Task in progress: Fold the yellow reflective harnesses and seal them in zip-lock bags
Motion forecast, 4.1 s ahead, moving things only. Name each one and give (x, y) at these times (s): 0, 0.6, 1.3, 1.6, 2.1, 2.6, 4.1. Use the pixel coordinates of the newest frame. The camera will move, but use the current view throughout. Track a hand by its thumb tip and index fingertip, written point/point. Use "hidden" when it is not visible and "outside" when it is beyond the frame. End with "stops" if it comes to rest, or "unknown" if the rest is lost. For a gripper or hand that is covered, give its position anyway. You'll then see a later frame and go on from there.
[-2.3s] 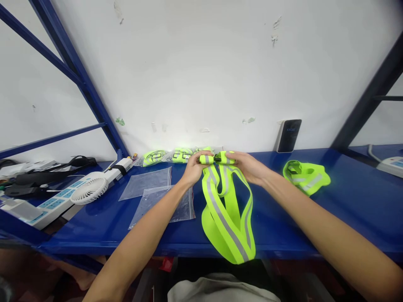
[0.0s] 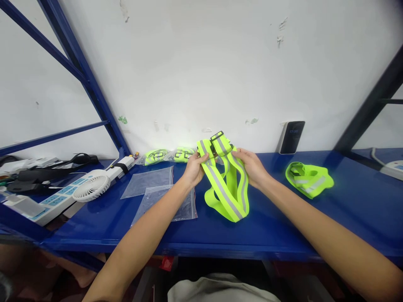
right hand: (231, 152)/(236, 157) (226, 157)/(230, 152) (224, 166)/(221, 159) (222, 166)/(220, 163) (226, 163)/(224, 159) (226, 158)/(224, 153) (219, 161)/(219, 155)

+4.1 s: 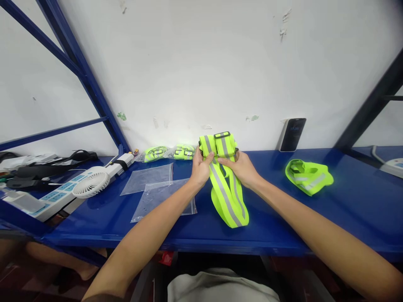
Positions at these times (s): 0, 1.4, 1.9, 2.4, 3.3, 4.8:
yellow reflective harness: (224, 174) (223, 177) (224, 180) (226, 182) (228, 173) (227, 176)
right hand: (219, 158)/(218, 152) (224, 158)/(222, 155) (226, 160)/(229, 139) (229, 152)/(234, 144) (237, 143)/(243, 136) (232, 148)/(238, 139)

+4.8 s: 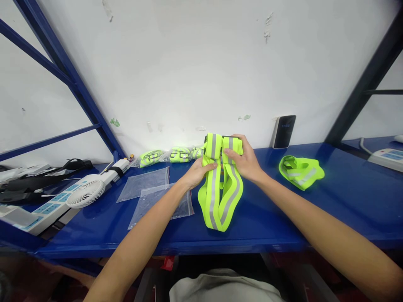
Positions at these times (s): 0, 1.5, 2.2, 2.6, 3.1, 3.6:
yellow reflective harness: (222, 176) (219, 177) (217, 179) (214, 172) (216, 168) (216, 168)
left hand: (219, 164)/(220, 161) (212, 153)/(212, 148) (209, 156)/(210, 153) (210, 159)/(206, 150) (210, 167)/(210, 150) (209, 170)/(211, 150)
right hand: (224, 149)/(230, 140) (220, 161)/(221, 148) (225, 166)/(221, 154) (221, 155)/(222, 151) (221, 161)/(222, 148) (221, 164)/(218, 154)

